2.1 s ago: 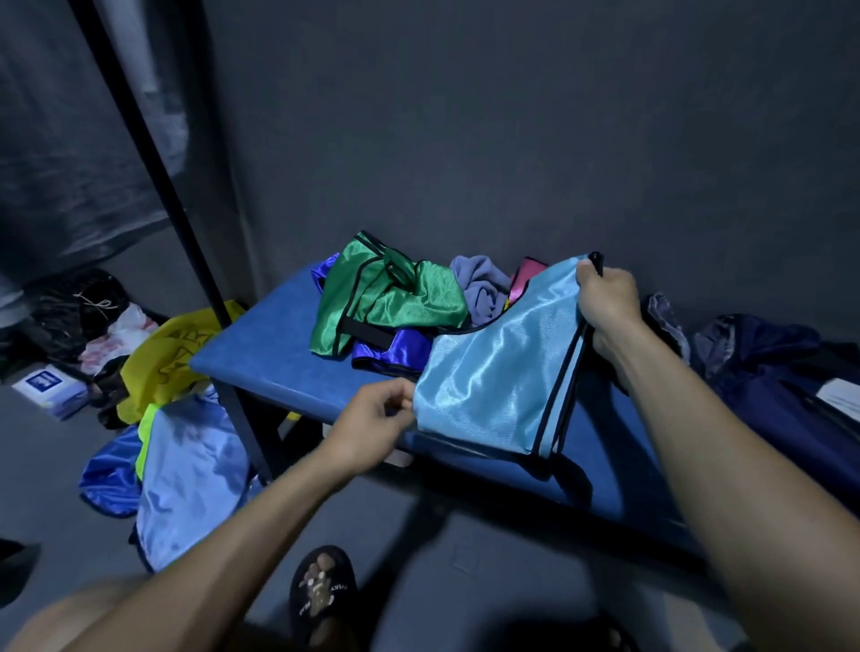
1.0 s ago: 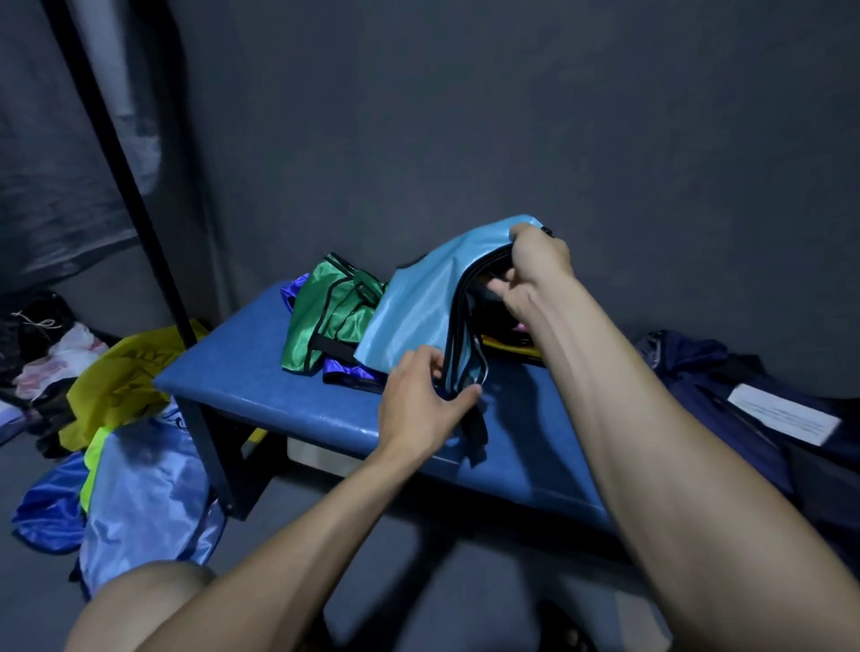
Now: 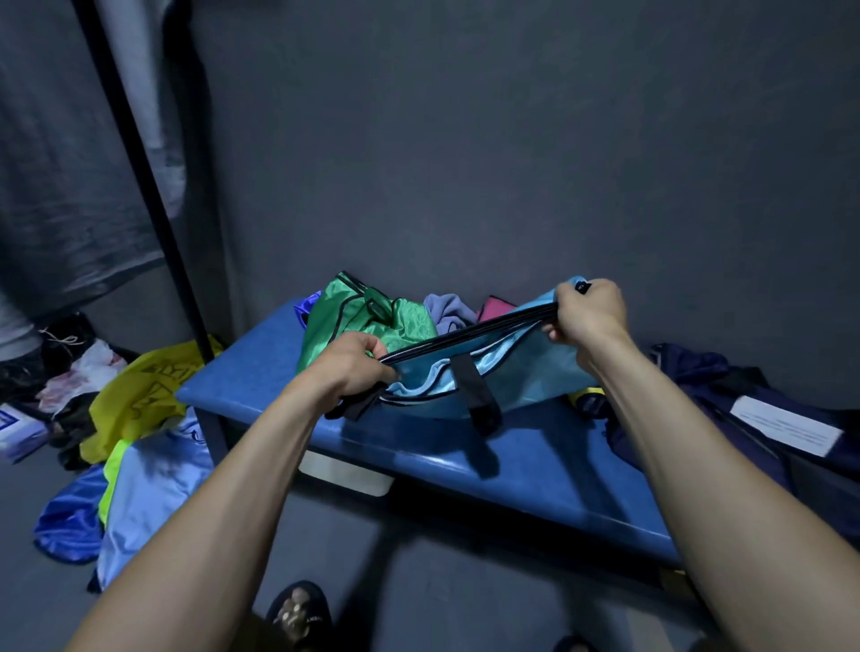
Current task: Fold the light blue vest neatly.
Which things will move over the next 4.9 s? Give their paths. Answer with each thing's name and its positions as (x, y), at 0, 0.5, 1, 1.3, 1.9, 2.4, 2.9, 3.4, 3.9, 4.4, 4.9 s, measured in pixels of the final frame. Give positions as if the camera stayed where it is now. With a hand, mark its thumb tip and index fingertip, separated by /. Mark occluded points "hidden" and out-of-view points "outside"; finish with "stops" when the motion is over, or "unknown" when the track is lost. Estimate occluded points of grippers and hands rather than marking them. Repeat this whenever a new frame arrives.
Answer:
light blue satin vest: (484, 360) (497, 356) (516, 353) (511, 351) (517, 334) (530, 359) (507, 319) (480, 420) (482, 433) stops
left hand: (401, 375)/(385, 369) (406, 381)/(390, 365) (423, 389)/(414, 381) (418, 390)/(408, 384) (484, 409)/(470, 416) (438, 413)/(448, 400) (404, 279)/(416, 275) (388, 448)/(393, 432) (395, 484)/(397, 466) (412, 502)/(398, 500) (382, 508)/(398, 505)
right hand: (568, 294)/(558, 304) (583, 290)/(570, 299) (602, 283)/(601, 290) (597, 275)/(597, 280) (585, 257)/(584, 265) (606, 285)/(606, 294) (609, 291)/(605, 280) (571, 449)/(561, 456) (573, 462)/(569, 449) (478, 540)/(484, 526) (453, 520)/(447, 520)

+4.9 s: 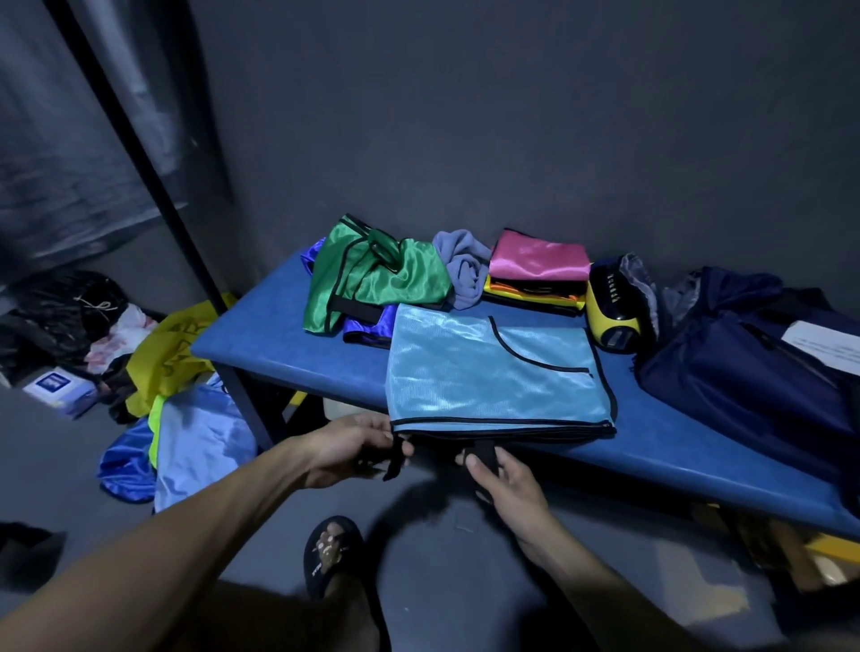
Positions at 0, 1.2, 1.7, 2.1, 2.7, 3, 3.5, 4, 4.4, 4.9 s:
light blue satin vest: (494, 375) (494, 376) (493, 378) (489, 384) (498, 383) (525, 380) (557, 385) (553, 390) (564, 389) (560, 391)
left hand: (394, 449)/(409, 447) (406, 432)/(393, 427) (395, 433)/(380, 426) (408, 406)/(386, 410) (441, 391)/(434, 364) (489, 354)/(496, 331) (604, 368)/(577, 334) (537, 333)/(525, 333) (554, 328)/(545, 330) (539, 350)/(514, 334)
right hand: (467, 459)/(462, 460) (454, 444)/(438, 434) (493, 442)/(478, 434) (518, 420)/(532, 419) (519, 409)/(509, 374) (532, 403)/(520, 371) (595, 337)/(583, 358) (603, 383)/(593, 340) (627, 379)/(612, 337) (591, 405)/(623, 383)

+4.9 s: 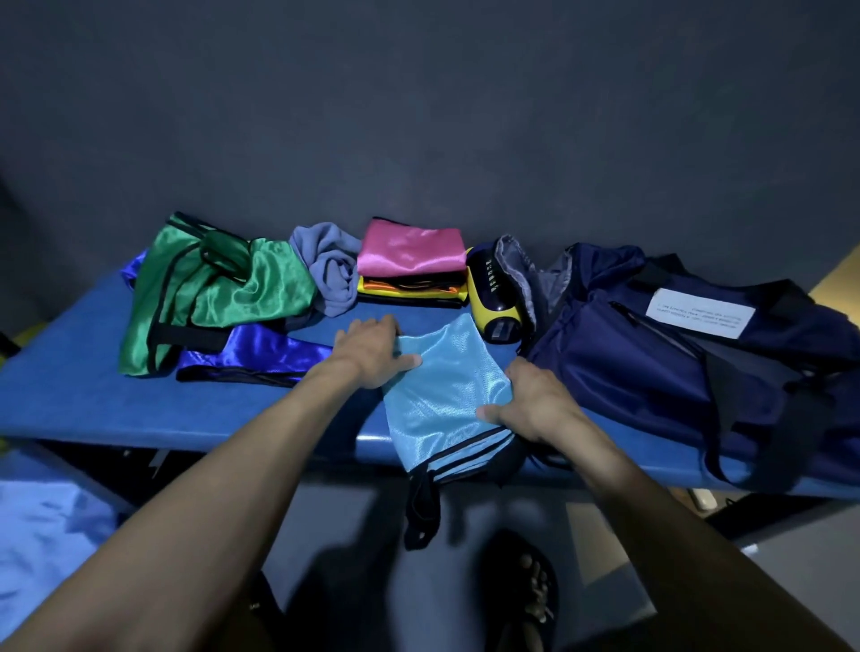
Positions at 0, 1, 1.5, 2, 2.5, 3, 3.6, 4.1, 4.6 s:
light blue satin vest: (447, 397) (402, 356) (403, 359) (404, 366) (403, 367) (405, 372) (405, 373) (409, 377) (415, 376)
left hand: (421, 354)/(395, 338) (393, 413)/(382, 405) (389, 392)/(369, 393) (347, 433)/(356, 423) (350, 416)/(353, 412) (356, 428)/(354, 416) (372, 463)/(377, 410) (378, 434)/(375, 425) (374, 397)/(363, 413)
right hand: (477, 410)/(509, 378) (430, 400)/(439, 390) (438, 391)/(467, 386) (476, 406)/(464, 398) (478, 395)/(477, 387) (478, 415)/(484, 394) (453, 435)/(452, 417) (475, 406)/(476, 400) (466, 393)/(454, 379)

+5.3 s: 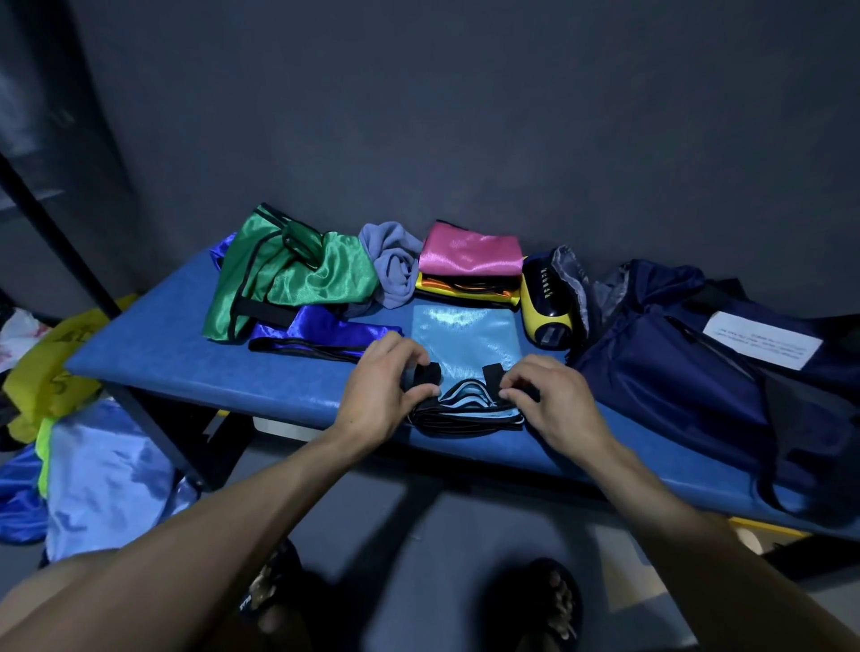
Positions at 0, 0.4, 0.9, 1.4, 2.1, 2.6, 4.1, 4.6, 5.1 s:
light blue satin vest: (466, 366) (466, 365) (467, 368) (463, 374) (461, 385) (470, 378) (472, 379) (474, 367) (468, 323)
left hand: (439, 390)/(421, 365) (438, 384)/(430, 374) (414, 436)/(433, 380) (420, 400)/(422, 398) (423, 367)/(389, 401) (431, 344)/(406, 387) (455, 344)/(441, 350) (469, 326)/(449, 345) (460, 288)/(453, 294)
right hand: (503, 392)/(507, 390) (523, 416)/(499, 388) (504, 422)/(496, 387) (486, 453)/(496, 407) (506, 393)/(527, 423) (518, 356)/(533, 397) (493, 344)/(499, 359) (505, 333)/(510, 358) (495, 299)/(505, 313)

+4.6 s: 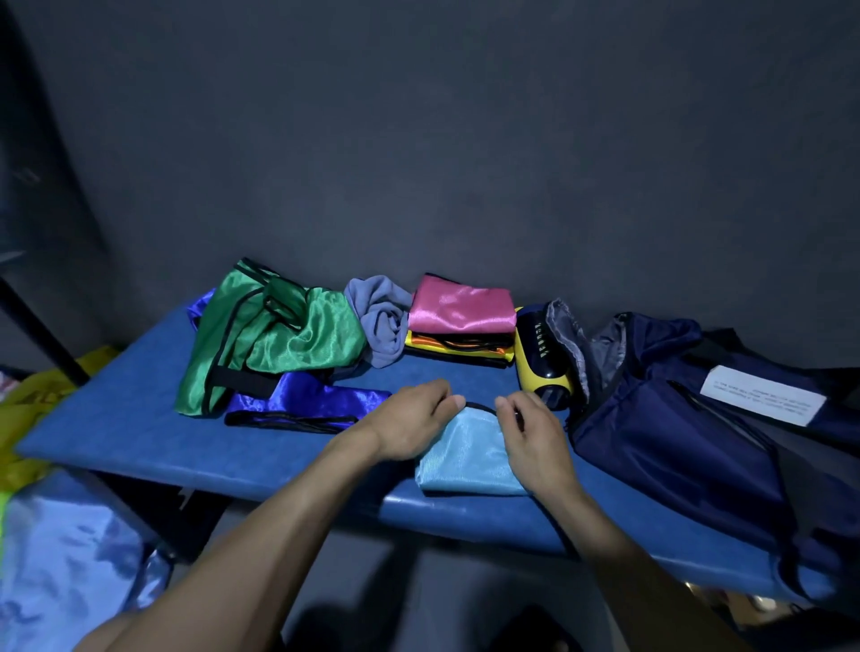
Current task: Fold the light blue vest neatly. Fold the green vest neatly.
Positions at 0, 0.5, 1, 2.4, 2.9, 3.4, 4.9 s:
light blue satin vest: (470, 450) (463, 403) (460, 288) (465, 293) stops
green satin vest: (263, 331) (263, 331) (263, 331) (263, 331) (278, 322) (258, 252) (358, 439)
left hand: (463, 396)/(442, 416) (452, 355)/(445, 362) (439, 254)/(433, 258) (351, 304)/(357, 293) (240, 303)/(239, 306) (267, 312)/(180, 230) (387, 287)/(371, 339)
right hand: (501, 399)/(507, 427) (490, 366)/(501, 381) (477, 262)/(483, 277) (461, 289)/(476, 287) (324, 365)/(311, 305) (291, 185)/(276, 171) (362, 366)/(368, 369)

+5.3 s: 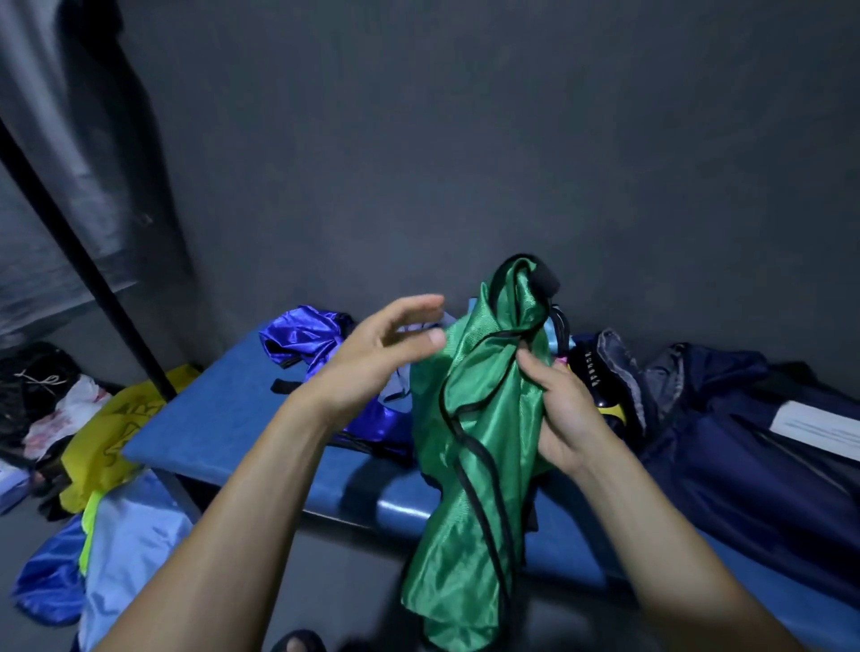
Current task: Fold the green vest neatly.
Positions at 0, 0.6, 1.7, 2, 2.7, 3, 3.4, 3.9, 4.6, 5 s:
green satin vest: (481, 450) (428, 468) (461, 447) (451, 422) (460, 439) (433, 468) (445, 396) (521, 424) (443, 427) (417, 399)
left hand: (445, 338)/(446, 306) (426, 329)/(443, 340) (481, 445)/(480, 362) (428, 385)/(431, 381) (455, 380)/(469, 380) (472, 368)/(464, 378) (482, 270)/(456, 271) (239, 113)/(218, 167) outside outside
right hand: (512, 351)/(491, 343) (511, 353)/(499, 353) (498, 346)/(485, 336) (527, 343)/(516, 340) (514, 344)/(502, 339) (448, 409)/(462, 352) (597, 278)/(566, 264) outside/(851, 51) outside outside

